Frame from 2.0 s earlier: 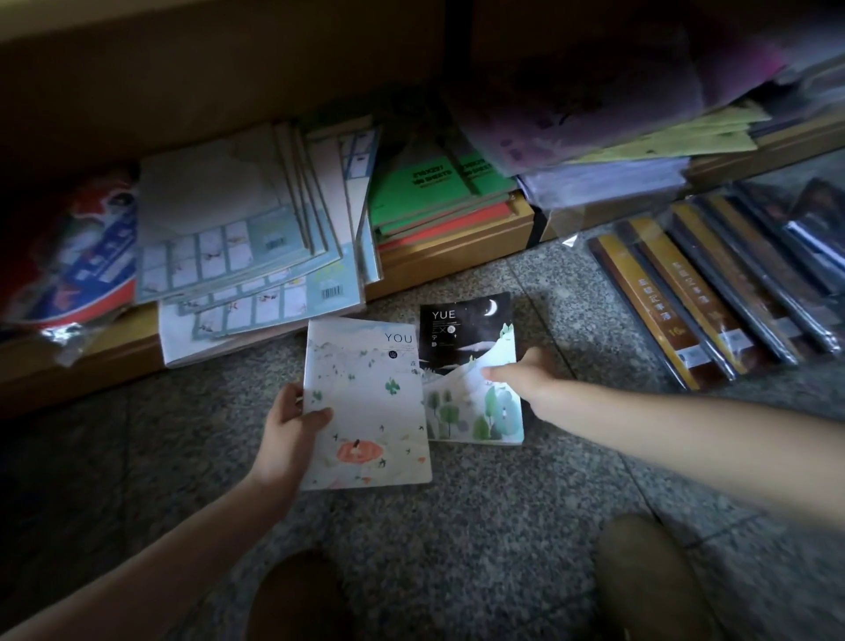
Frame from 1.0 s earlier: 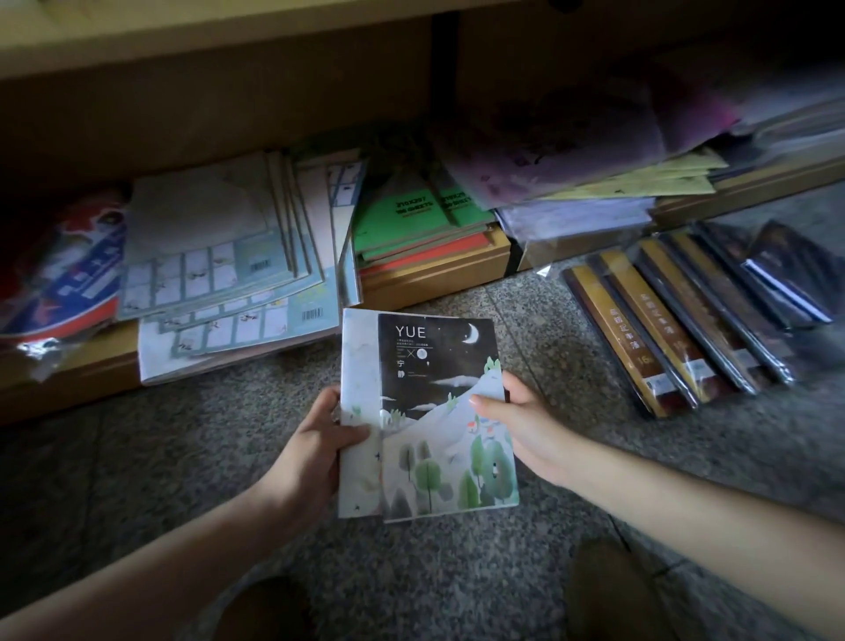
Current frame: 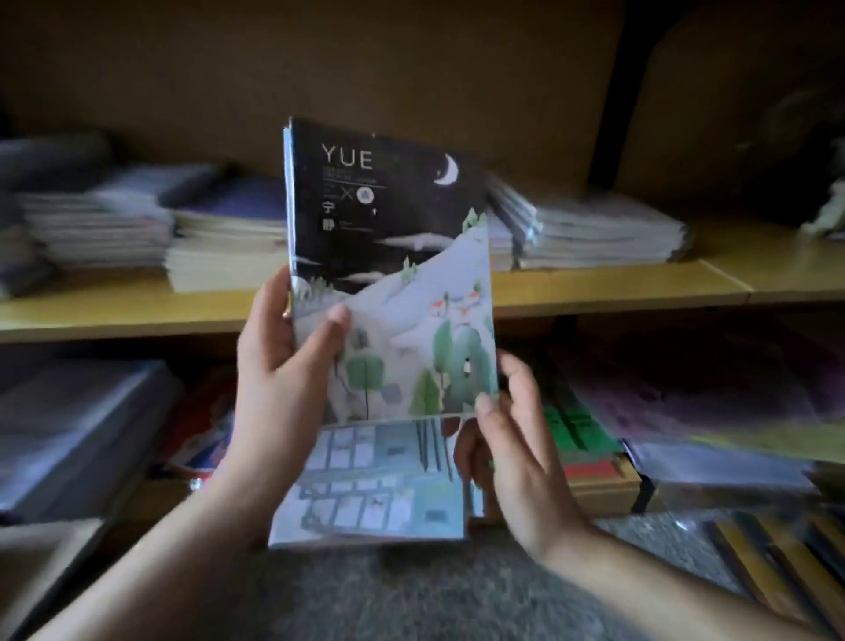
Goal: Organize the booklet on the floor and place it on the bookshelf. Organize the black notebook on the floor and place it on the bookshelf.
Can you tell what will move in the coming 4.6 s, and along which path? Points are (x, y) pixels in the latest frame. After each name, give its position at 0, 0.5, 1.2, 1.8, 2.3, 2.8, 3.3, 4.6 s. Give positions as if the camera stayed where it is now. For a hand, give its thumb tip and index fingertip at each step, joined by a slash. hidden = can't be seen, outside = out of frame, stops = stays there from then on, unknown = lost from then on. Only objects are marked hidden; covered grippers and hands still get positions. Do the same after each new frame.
YUE booklet with moon and trees cover: (392, 275) (282, 199) (290, 207) (285, 203) (280, 201) (280, 201) hidden hidden
black 16K notebook with orange band: (796, 568) (796, 568) (796, 568) (796, 568) (796, 568) (796, 568) (796, 568) (825, 582)
left hand: (353, 304)/(337, 266) (180, 217)/(174, 191) (267, 222)/(266, 191) (239, 214)/(259, 189) (376, 255)/(402, 225) (738, 608)/(740, 585) outside outside
right hand: (475, 395)/(466, 352) (317, 218)/(321, 210) (295, 227)/(320, 195) (310, 284)/(283, 276) (468, 311)/(440, 329) outside outside outside

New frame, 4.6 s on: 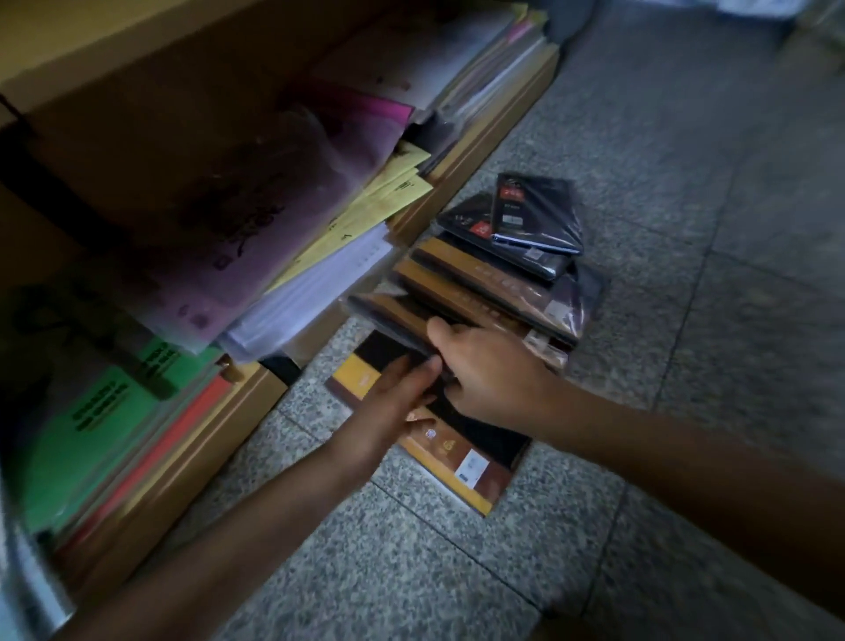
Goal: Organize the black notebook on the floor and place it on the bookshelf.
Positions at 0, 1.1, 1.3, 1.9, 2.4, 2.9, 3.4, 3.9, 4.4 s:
black 16K notebook with orange band: (422, 330) (30, 77) (8, 20) outside outside outside outside outside outside
black 16K notebook with orange band: (436, 426) (436, 426) (436, 426) (436, 426) (436, 426) (436, 426) (436, 426) (436, 426) (409, 486)
left hand: (441, 358)/(451, 353) outside outside (111, 66)/(103, 8) outside outside outside (295, 377)/(302, 357) (378, 541)/(351, 523)
right hand: (440, 370)/(429, 336) (373, 10)/(367, 114) (348, 24)/(334, 95) outside/(270, 3) outside (42, 4)/outside (114, 48)/outside (416, 366)/(402, 330) (460, 477)/(478, 404)

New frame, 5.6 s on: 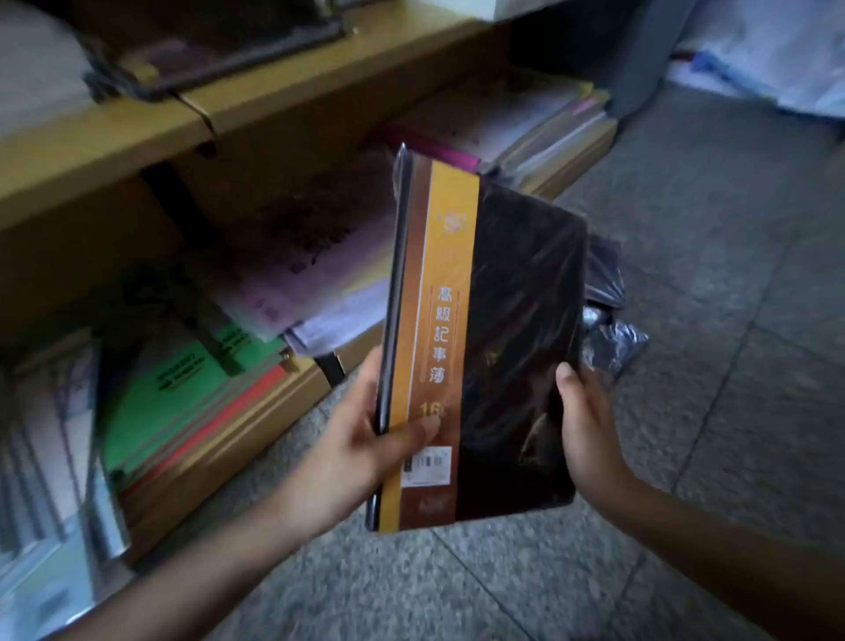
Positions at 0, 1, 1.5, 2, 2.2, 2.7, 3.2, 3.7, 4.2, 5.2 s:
black 16K notebook with orange band: (482, 344) (289, 67) (269, 33) (213, 6) (206, 8) (202, 4) (208, 13) stops
black 16K notebook with orange band: (610, 346) (610, 346) (610, 346) (610, 346) (610, 346) (610, 346) (610, 346) (610, 346) (557, 321) (415, 369)
left hand: (446, 419)/(430, 332) (232, 83)/outside (279, 109)/(225, 75) (158, 65)/(113, 63) (114, 51)/(118, 57) (148, 63)/(103, 27) (242, 118)/(184, 48) (402, 347)/(387, 355) (436, 367)/(431, 371) (455, 328)/(472, 362)
right hand: (556, 360)/(543, 347) (448, 104)/(446, 107) (422, 52)/(432, 19) (321, 7)/outside (319, 21)/outside (331, 43)/outside (347, 115)/(325, 44) (544, 415)/(553, 361) (574, 401)/(578, 362) (457, 397)/(463, 389)

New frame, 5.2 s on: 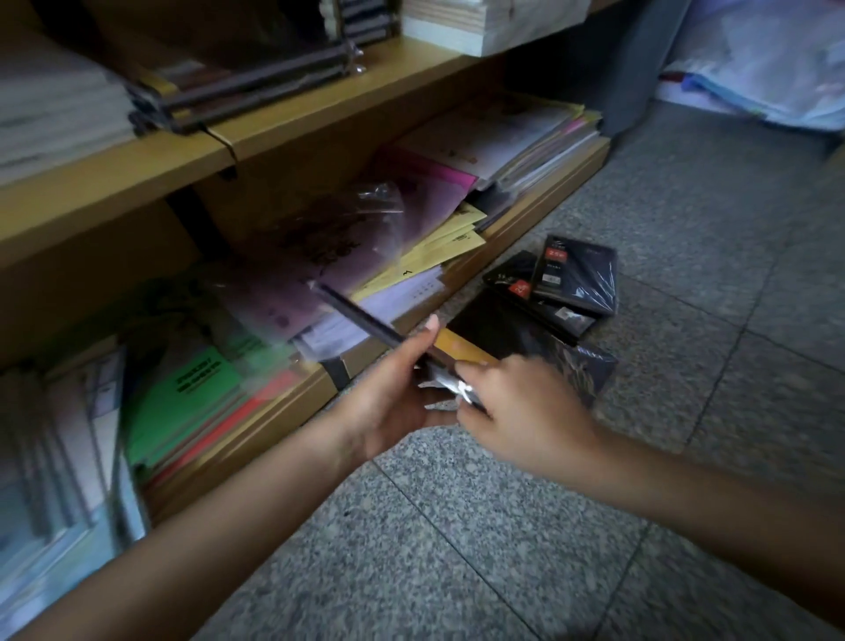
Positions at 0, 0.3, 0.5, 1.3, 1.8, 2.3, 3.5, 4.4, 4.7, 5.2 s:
black 16K notebook with orange band: (403, 346) (453, 388) (469, 332) (271, 54) outside outside (234, 52) stops
black 16K notebook with orange band: (528, 346) (528, 346) (528, 346) (528, 346) (528, 346) (528, 346) (528, 346) (520, 349) (520, 347) (479, 337)
left hand: (448, 327)/(464, 358) (431, 377)/(441, 379) (414, 316)/(427, 301) (214, 48)/(248, 75) (243, 77)/(226, 66) (179, 52)/(145, 38) (274, 143)/(300, 115) (398, 344)/(421, 336) (407, 354)/(429, 345) (456, 364)/(454, 341)
right hand: (451, 389)/(456, 383) (458, 393)/(439, 374) (517, 322)/(524, 297) (461, 134)/(448, 157) (352, 91)/(409, 29) (269, 68)/(277, 6) (428, 159)/(405, 160) (537, 416)/(521, 376) (558, 428)/(535, 385) (500, 344)/(496, 333)

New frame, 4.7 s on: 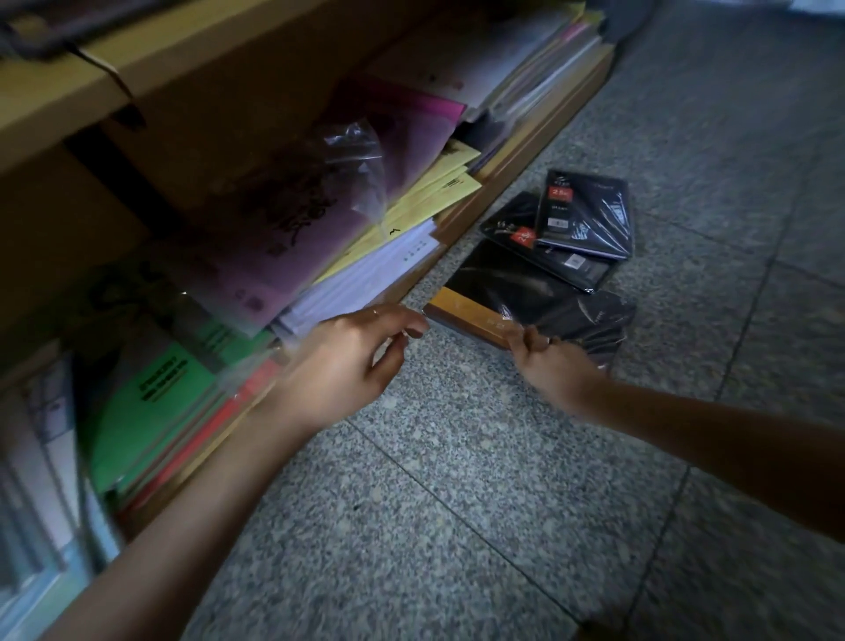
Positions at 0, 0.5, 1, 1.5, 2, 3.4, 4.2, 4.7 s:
black 16K notebook with orange band: (531, 307) (497, 317) (427, 368) (296, 134) outside outside outside outside
left hand: (406, 339)/(431, 324) (469, 350)/(461, 316) (412, 362)/(439, 373) (247, 174)/(225, 100) unknown
right hand: (578, 394)/(549, 347) (520, 319)/(514, 305) (456, 407)/(418, 363) (575, 225)/(556, 244) outside outside outside (551, 308)/(564, 252)

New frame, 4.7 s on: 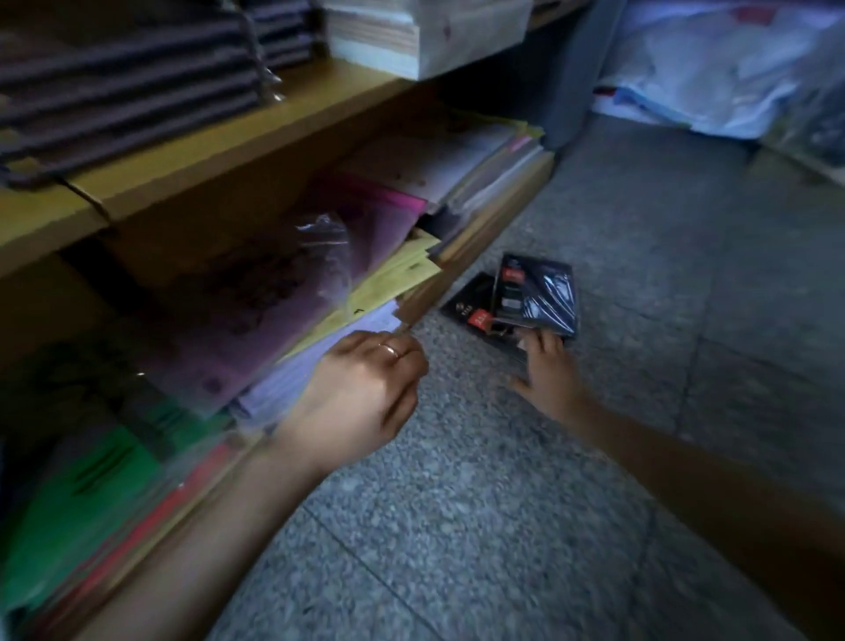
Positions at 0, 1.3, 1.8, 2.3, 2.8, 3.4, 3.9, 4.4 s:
small black 25K diary: (536, 293) (525, 307) (523, 308) (514, 289) (459, 284) outside outside outside
left hand: (414, 382)/(415, 379) (437, 393)/(450, 399) (435, 395)/(451, 400) (425, 398)/(440, 406) (422, 347)/(401, 325) (4, 102)/outside outside (12, 117)/outside
right hand: (508, 385)/(517, 333) (517, 336)/(532, 332) (507, 336)/(559, 333) (520, 304)/(536, 307) (508, 359)/(512, 348) (271, 85)/outside (124, 120)/outside (113, 119)/outside

